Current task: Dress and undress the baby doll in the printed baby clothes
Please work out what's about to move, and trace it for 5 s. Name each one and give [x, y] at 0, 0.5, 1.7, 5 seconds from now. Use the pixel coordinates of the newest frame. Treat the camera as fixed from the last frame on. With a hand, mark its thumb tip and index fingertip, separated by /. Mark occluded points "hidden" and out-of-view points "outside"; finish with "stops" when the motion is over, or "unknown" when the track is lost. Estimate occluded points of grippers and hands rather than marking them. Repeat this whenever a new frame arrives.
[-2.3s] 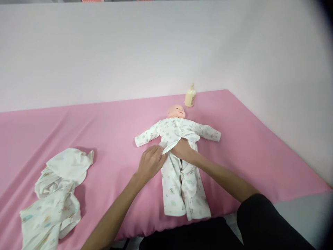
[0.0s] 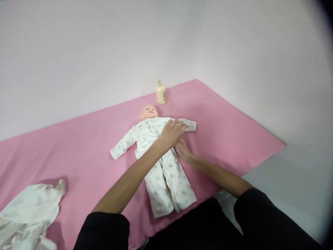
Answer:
left hand: [179, 130]/[182, 130] [180, 149]/[181, 149] [174, 152]/[172, 147] [184, 147]/[181, 145]

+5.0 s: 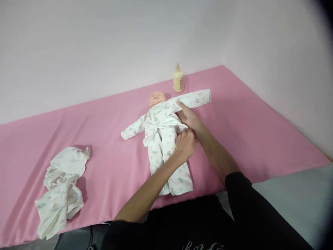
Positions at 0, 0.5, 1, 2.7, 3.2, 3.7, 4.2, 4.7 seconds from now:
baby doll: [163, 119] [163, 119] hidden [156, 120] [160, 121] [155, 123] stops
printed baby shirt: [162, 116] [162, 116] [161, 116] [164, 116] [165, 116] [162, 116] [160, 120] [160, 123]
printed baby pants: [170, 161] [170, 161] [170, 161] [162, 162] [162, 163] [156, 165] stops
left hand: [192, 139]/[190, 136] [187, 141]/[186, 135] [162, 127]/[168, 124] [148, 104]/[146, 111] [152, 109]/[151, 116] [146, 120]/[145, 117] [152, 141]/[155, 141] [156, 150]/[159, 147]

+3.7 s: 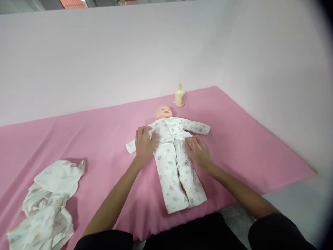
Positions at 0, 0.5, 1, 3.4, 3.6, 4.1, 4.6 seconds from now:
printed baby shirt: [169, 129] [169, 133] [168, 136] stops
left hand: [155, 133]/[152, 130] [161, 154]/[163, 154] [164, 163]/[168, 160] [172, 151]/[166, 158] [172, 152]/[167, 158] [172, 153]/[167, 158] [163, 136]/[163, 140]
right hand: [185, 142]/[185, 141] [188, 139]/[184, 141] [180, 157]/[174, 158] [167, 120]/[163, 118] [167, 120]/[164, 118] [167, 124]/[166, 124] [167, 123]/[167, 123]

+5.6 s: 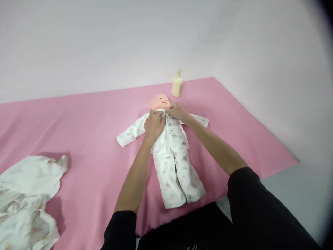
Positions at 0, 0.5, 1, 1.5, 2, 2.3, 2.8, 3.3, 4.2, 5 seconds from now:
left hand: [164, 116]/[164, 114] [163, 115]/[163, 118] [162, 116]/[163, 119] [162, 118]/[162, 119] [164, 119]/[165, 117] [166, 121]/[165, 125] [163, 121]/[165, 121] [158, 122]/[158, 122] [160, 124]/[160, 120] [163, 129]/[160, 133]
right hand: [168, 112]/[171, 112] [172, 109]/[174, 112] [167, 119]/[167, 121] [168, 120]/[165, 120] [169, 119]/[173, 121] [169, 119]/[171, 121] [169, 120]/[172, 121] [169, 121]/[176, 120] [169, 131]/[168, 132] [173, 128]/[173, 131]

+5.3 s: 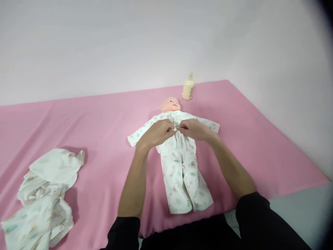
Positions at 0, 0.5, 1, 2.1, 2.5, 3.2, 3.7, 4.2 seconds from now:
printed baby shirt: [176, 133] [175, 127] [175, 129] [175, 128] stops
left hand: [174, 131]/[170, 136] [135, 124]/[135, 126] [163, 127]/[163, 128] [151, 119]/[151, 123] [142, 117]/[143, 121] [134, 122]/[137, 127] [139, 119]/[138, 124] [132, 122]/[133, 126]
right hand: [182, 130]/[186, 134] [218, 118]/[218, 120] [190, 118]/[190, 118] [158, 125]/[158, 123] [156, 129]/[149, 124] [159, 122]/[154, 116] [156, 123]/[151, 118] [150, 125]/[145, 118]

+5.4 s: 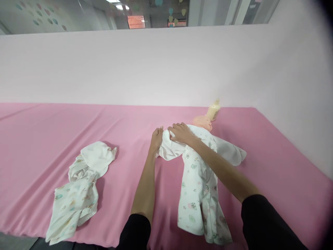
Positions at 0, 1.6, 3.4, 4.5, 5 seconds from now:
printed baby shirt: [199, 142] [200, 146] [226, 144] [226, 148] [229, 150]
left hand: [164, 126]/[163, 134] [164, 137]/[162, 136] [214, 140]/[214, 139] [214, 139]/[216, 135] [218, 141]/[221, 140]
right hand: [172, 135]/[170, 131] [164, 137]/[163, 133] [253, 128]/[252, 130] [249, 134]/[250, 138] [238, 135]/[239, 143]

